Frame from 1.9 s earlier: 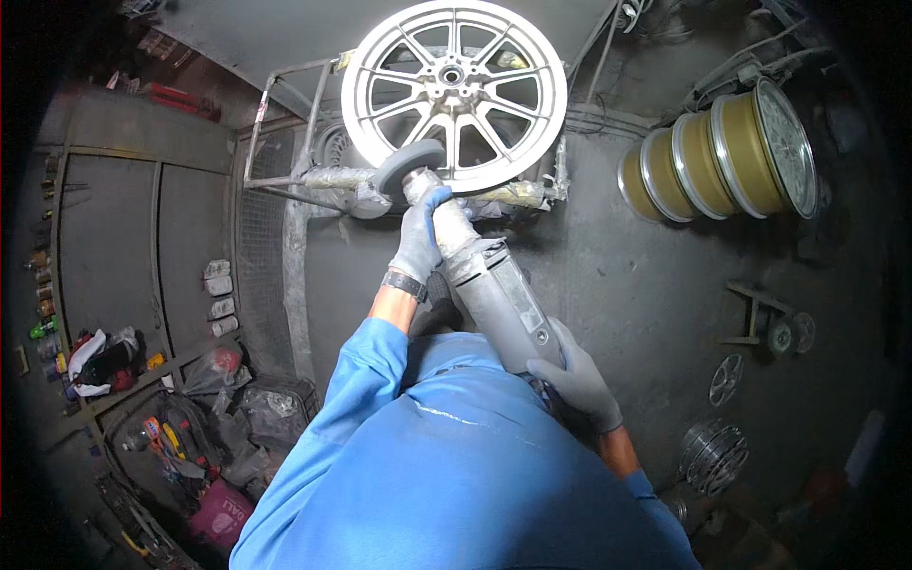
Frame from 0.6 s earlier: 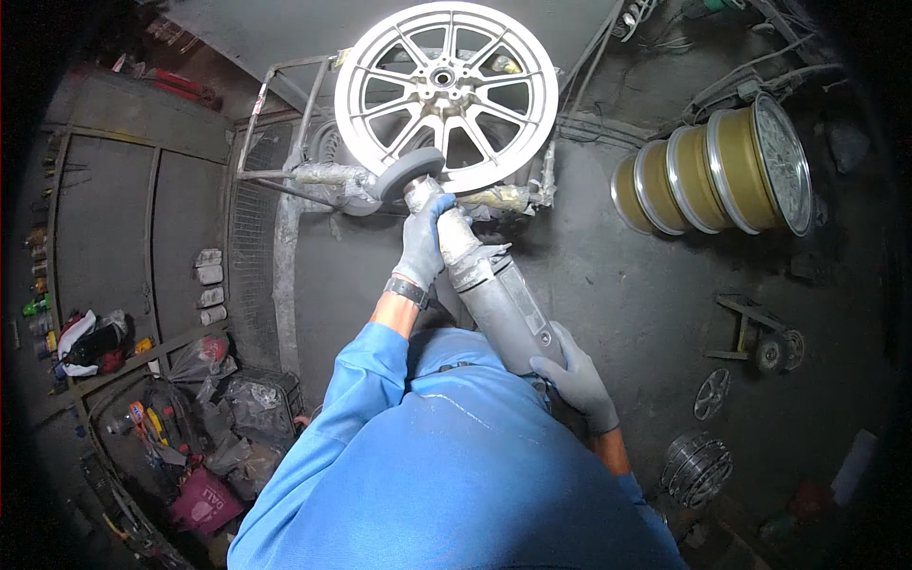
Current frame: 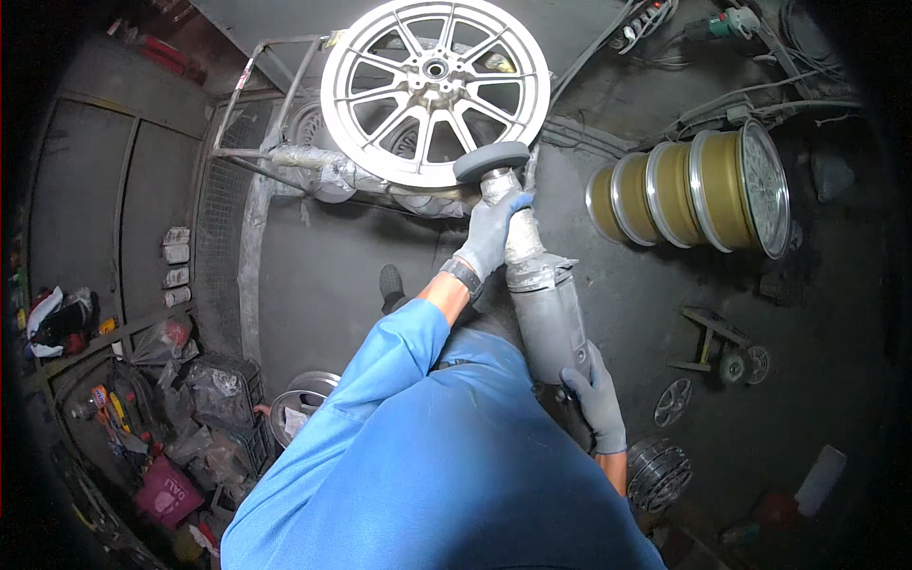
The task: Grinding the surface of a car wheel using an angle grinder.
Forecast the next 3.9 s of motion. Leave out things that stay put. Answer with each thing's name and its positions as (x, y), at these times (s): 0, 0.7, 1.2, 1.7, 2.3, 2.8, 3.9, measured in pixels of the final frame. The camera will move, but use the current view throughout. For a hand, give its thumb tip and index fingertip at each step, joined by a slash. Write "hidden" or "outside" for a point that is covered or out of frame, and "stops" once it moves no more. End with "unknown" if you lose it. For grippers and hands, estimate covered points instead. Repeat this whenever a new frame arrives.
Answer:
large grey angle grinder: (533, 271) (427, 264) (537, 272) (511, 268) (568, 244) (556, 251) (412, 250)
left hand: (526, 198)/(525, 197) (406, 190)/(411, 189) (527, 212)/(526, 199) (483, 197)/(484, 198) (540, 179)/(536, 174) (534, 196)/(526, 185) (402, 173)/(406, 174)
right hand: (565, 373)/(574, 344) (478, 358)/(486, 333) (571, 363)/(575, 338) (574, 349)/(582, 315) (621, 330)/(618, 305) (616, 334)/(614, 311) (452, 351)/(472, 324)

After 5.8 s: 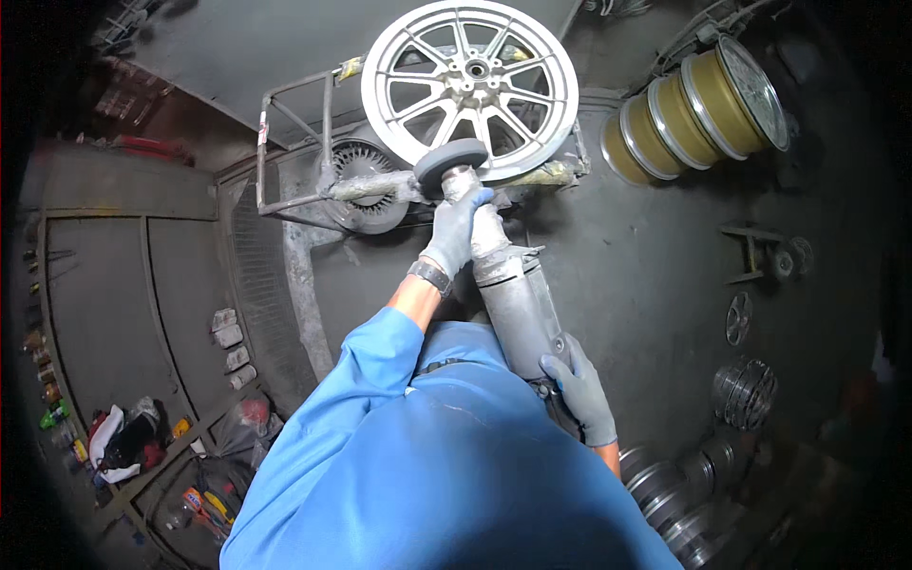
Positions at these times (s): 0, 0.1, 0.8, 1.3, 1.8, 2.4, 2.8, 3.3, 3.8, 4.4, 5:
large grey angle grinder: (502, 265) (525, 272) (478, 266) (538, 265) (477, 254) (533, 264) (484, 251) (593, 232) (598, 233) (543, 242) (594, 239)
left hand: (484, 192)/(485, 194) (515, 197)/(514, 198) (465, 194)/(467, 193) (535, 194)/(532, 197) (459, 174)/(464, 176) (532, 192)/(534, 195) (465, 178)/(472, 183) (570, 171)/(568, 169) (569, 170)/(567, 173) (507, 179)/(505, 180) (565, 175)/(561, 175)
right hand: (544, 361)/(549, 339) (557, 368)/(561, 347) (525, 354)/(532, 333) (564, 367)/(570, 345) (525, 347)/(530, 329) (558, 369)/(564, 348) (542, 345)/(549, 323) (650, 313)/(644, 301) (660, 309)/(655, 296) (616, 308)/(609, 291) (655, 310)/(650, 293)

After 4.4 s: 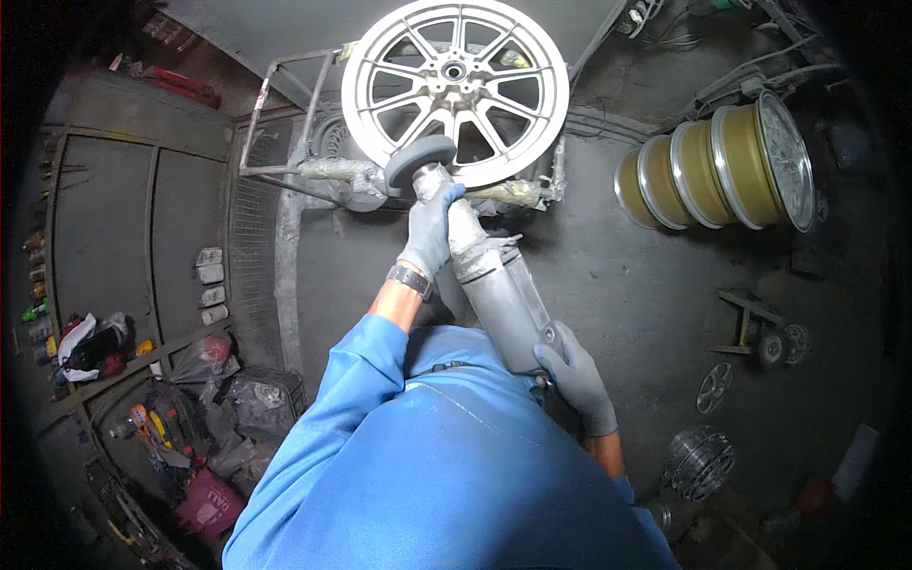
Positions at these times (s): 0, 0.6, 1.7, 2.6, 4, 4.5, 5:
large grey angle grinder: (480, 261) (540, 271) (576, 258) (415, 248) (394, 263) (448, 264) (558, 264)
left hand: (461, 188)/(462, 188) (524, 196)/(524, 195) (555, 189)/(552, 189) (382, 203)/(381, 187) (353, 232)/(349, 217) (423, 222)/(434, 218) (546, 199)/(545, 197)
right hand: (539, 349)/(544, 329) (588, 363)/(593, 343) (628, 344)/(628, 322) (491, 298)/(497, 287) (538, 141)/(547, 153) (511, 290)/(498, 295) (601, 351)/(593, 342)

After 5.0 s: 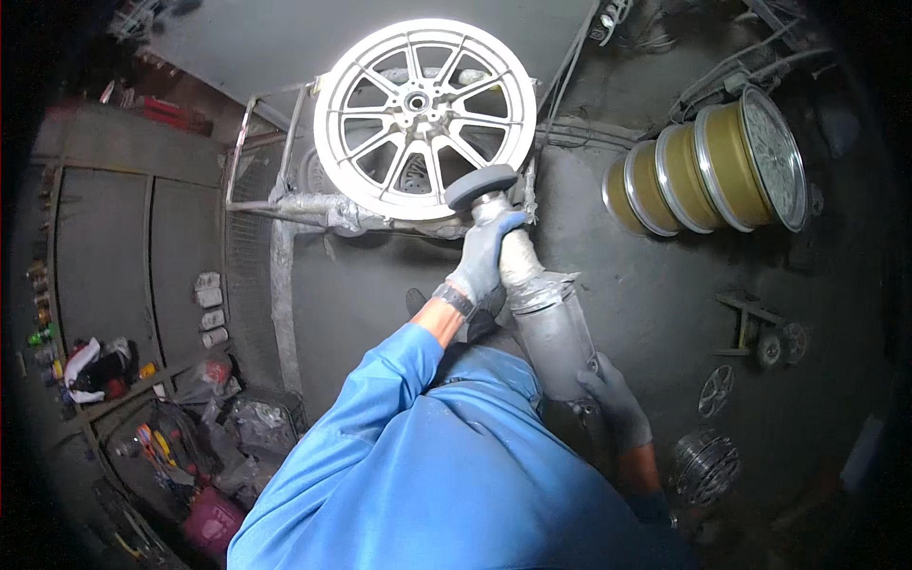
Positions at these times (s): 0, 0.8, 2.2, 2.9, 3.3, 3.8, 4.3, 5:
large grey angle grinder: (532, 288) (428, 289) (513, 297) (445, 297) (484, 301) (515, 301) (435, 300) (523, 302)
left hand: (518, 223)/(518, 221) (415, 216)/(424, 218) (492, 222)/(500, 226) (423, 224)/(430, 224) (466, 230)/(468, 230) (499, 230)/(500, 230) (413, 230)/(417, 230) (507, 232)/(504, 232)
right hand: (578, 373)/(572, 363) (471, 386)/(485, 366) (554, 385)/(562, 367) (495, 378)/(506, 356) (533, 380)/(538, 360) (555, 389)/(561, 370) (489, 371)/(499, 350) (560, 378)/(561, 366)

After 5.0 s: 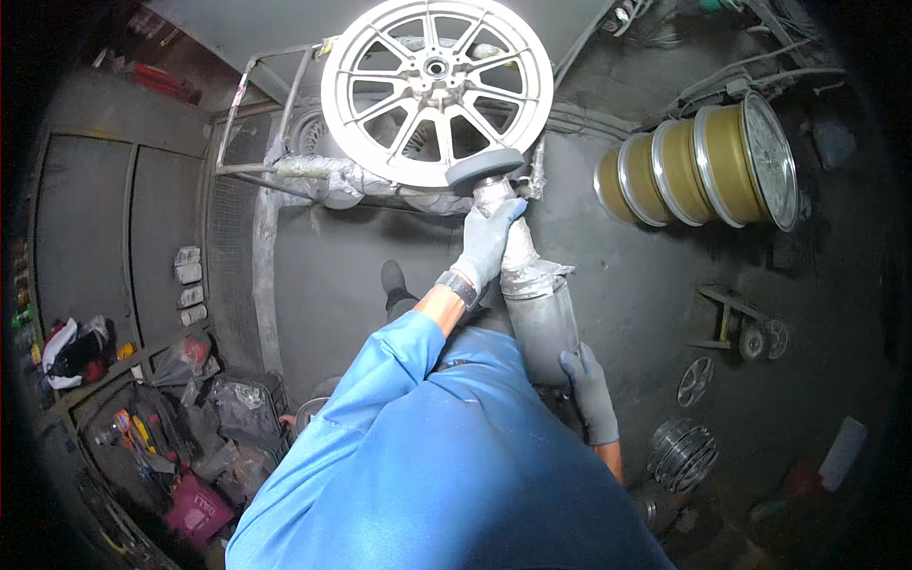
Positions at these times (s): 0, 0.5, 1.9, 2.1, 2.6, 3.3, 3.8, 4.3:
large grey angle grinder: (529, 276) (505, 278) (478, 282) (520, 280) (464, 283) (475, 289) (470, 285) (446, 273)
left hand: (517, 205)/(513, 205) (498, 203)/(494, 202) (470, 206)/(472, 208) (516, 204)/(513, 202) (455, 207)/(456, 206) (468, 211)/(467, 210) (461, 218)/(457, 211) (433, 200)/(432, 192)
right hand: (563, 355)/(562, 344) (536, 368)/(536, 360) (512, 367)/(511, 361) (548, 366)/(548, 355) (500, 369)/(508, 354) (511, 366)/(513, 355) (505, 359)/(506, 348) (491, 351)/(498, 343)

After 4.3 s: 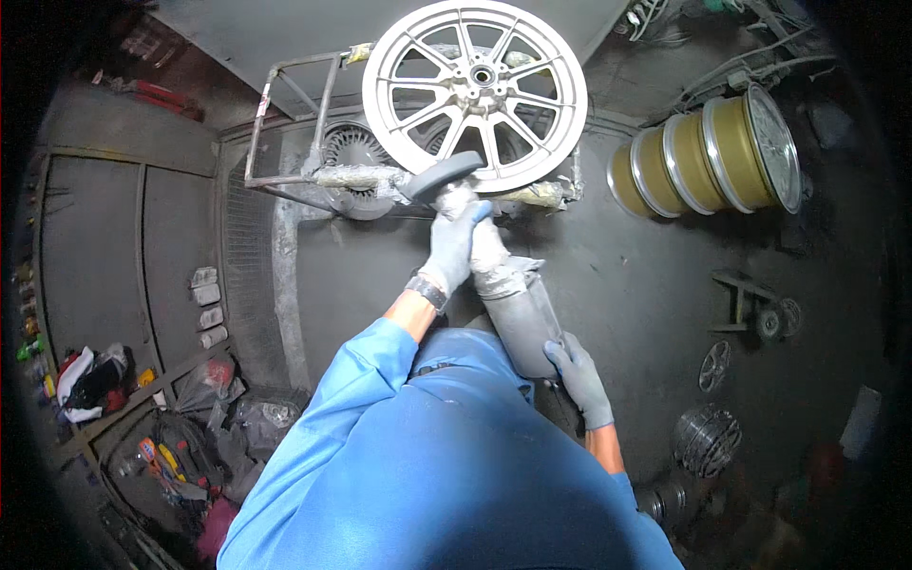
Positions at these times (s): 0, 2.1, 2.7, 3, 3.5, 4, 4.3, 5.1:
large grey angle grinder: (500, 276) (534, 263) (633, 219) (618, 225) (612, 229) (612, 228) (570, 236) (624, 226)
left hand: (484, 206)/(480, 198) (506, 195)/(506, 196) (594, 158)/(589, 160) (575, 168)/(572, 167) (569, 172)/(563, 171) (567, 173)/(562, 170) (519, 183)/(511, 180) (582, 172)/(573, 171)
right hand: (548, 348)/(549, 340) (604, 334)/(605, 316) (691, 287)/(684, 275) (683, 284)/(675, 270) (680, 281)/(672, 267) (678, 284)/(668, 273) (646, 279)/(637, 263) (682, 277)/(671, 265)

